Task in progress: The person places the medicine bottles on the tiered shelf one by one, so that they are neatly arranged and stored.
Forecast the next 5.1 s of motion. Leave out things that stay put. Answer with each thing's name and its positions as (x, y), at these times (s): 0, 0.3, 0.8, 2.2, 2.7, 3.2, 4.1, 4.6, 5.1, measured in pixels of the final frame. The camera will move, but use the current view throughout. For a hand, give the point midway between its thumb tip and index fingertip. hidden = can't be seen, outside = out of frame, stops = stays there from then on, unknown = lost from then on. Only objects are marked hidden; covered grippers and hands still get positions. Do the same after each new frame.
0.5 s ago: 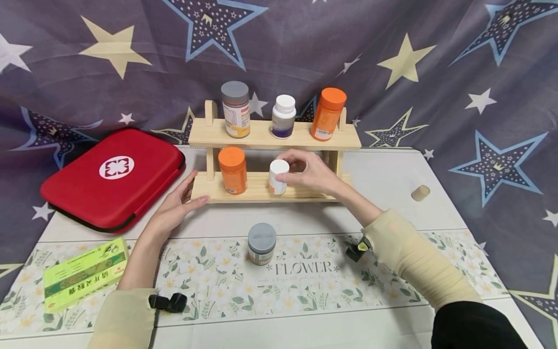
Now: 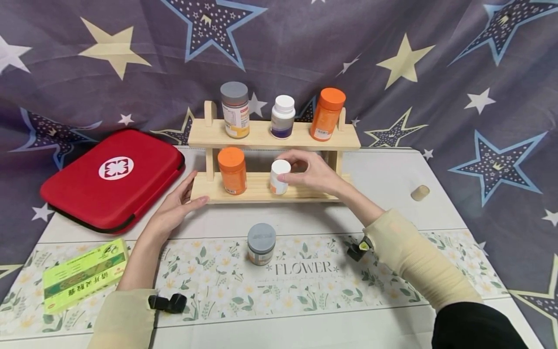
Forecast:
short gray-capped medicine bottle: (261, 243) (261, 243) (261, 243) (260, 243) (263, 244) (284, 233) (318, 185) (323, 175) (322, 172)
right hand: (272, 170) (277, 166) (294, 164) (251, 241) (253, 240) (275, 229) (311, 176) (317, 165) (316, 164)

